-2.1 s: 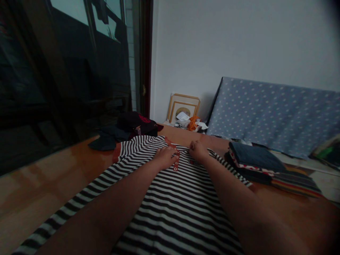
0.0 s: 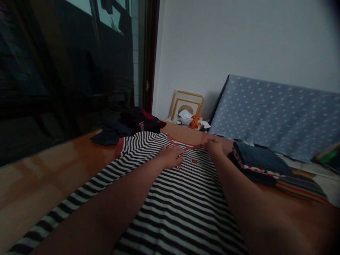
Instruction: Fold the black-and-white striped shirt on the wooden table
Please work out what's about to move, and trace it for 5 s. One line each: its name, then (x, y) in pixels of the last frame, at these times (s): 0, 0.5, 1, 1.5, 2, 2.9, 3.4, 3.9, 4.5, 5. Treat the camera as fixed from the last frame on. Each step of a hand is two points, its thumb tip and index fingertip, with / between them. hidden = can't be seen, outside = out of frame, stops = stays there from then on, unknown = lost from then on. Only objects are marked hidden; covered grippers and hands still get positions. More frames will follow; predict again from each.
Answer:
black-and-white striped shirt: (173, 195) (173, 194) (172, 195) (165, 194) (160, 195) (160, 196) (154, 203) (156, 202) (162, 202) (162, 202)
left hand: (185, 158)/(186, 152) (185, 158)/(188, 151) (178, 141)/(179, 144) (182, 149)/(180, 149) (130, 141)/(125, 141) (131, 142)/(135, 141) (91, 171)/(91, 176) (118, 151)/(121, 148) (100, 151)/(105, 155) outside
right hand: (205, 139)/(204, 138) (200, 144)/(200, 141) (191, 147)/(189, 147) (168, 177)/(171, 164) (168, 178)/(171, 164) unknown

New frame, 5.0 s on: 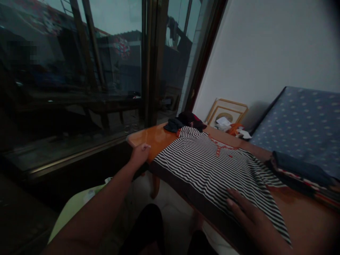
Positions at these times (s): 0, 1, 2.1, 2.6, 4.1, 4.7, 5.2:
left hand: (149, 147)/(149, 151) (164, 162)/(162, 157) outside outside (198, 213)/(196, 201) (187, 186)/(182, 171) (172, 166)/(168, 155)
right hand: (231, 208)/(227, 193) outside outside outside (237, 247)/(236, 241) (245, 238)/(248, 221) (267, 250)/(255, 229)

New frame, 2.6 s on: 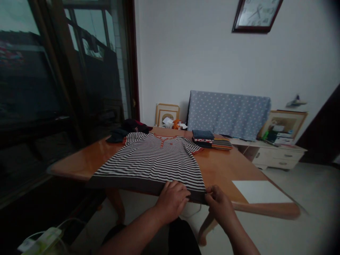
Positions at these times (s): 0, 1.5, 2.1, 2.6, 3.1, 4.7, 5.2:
left hand: (189, 201)/(192, 197) (145, 195)/(143, 188) (135, 182)/(131, 172) (120, 173)/(115, 166) (120, 169)/(115, 163) (125, 161)/(122, 156) (128, 155)/(125, 153)
right hand: (207, 195)/(207, 193) (174, 198)/(175, 196) (181, 190)/(183, 180) (196, 190)/(191, 183) (185, 182)/(188, 176) (185, 176)/(186, 172) (186, 171)/(183, 168)

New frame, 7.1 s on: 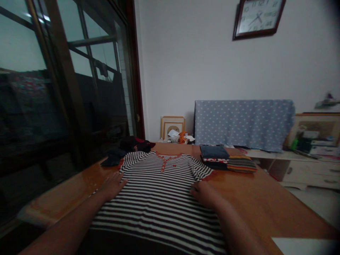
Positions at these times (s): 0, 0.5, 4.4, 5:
left hand: (127, 181)/(123, 175) (128, 181)/(124, 175) (175, 184)/(171, 175) (175, 184)/(171, 175)

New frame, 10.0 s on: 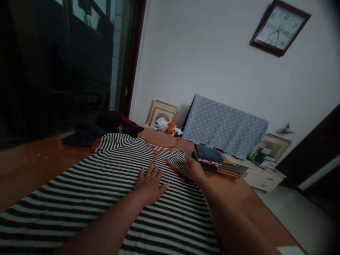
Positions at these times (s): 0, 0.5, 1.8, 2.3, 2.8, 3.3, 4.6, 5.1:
black-and-white striped shirt: (136, 186) (137, 186) (147, 188) (148, 194) (149, 194) (149, 198) (146, 197) (146, 197)
left hand: (168, 184)/(162, 172) (168, 184)/(162, 172) (168, 184)/(163, 171) (169, 185)/(163, 171) (168, 184)/(162, 169) (170, 184)/(162, 181) (168, 197)/(162, 187) (167, 196)/(162, 187)
right hand: (184, 162)/(183, 160) (174, 166)/(174, 162) (201, 184)/(198, 188) (190, 194)/(187, 184) (188, 201)/(185, 186) (189, 201)/(185, 188) unknown

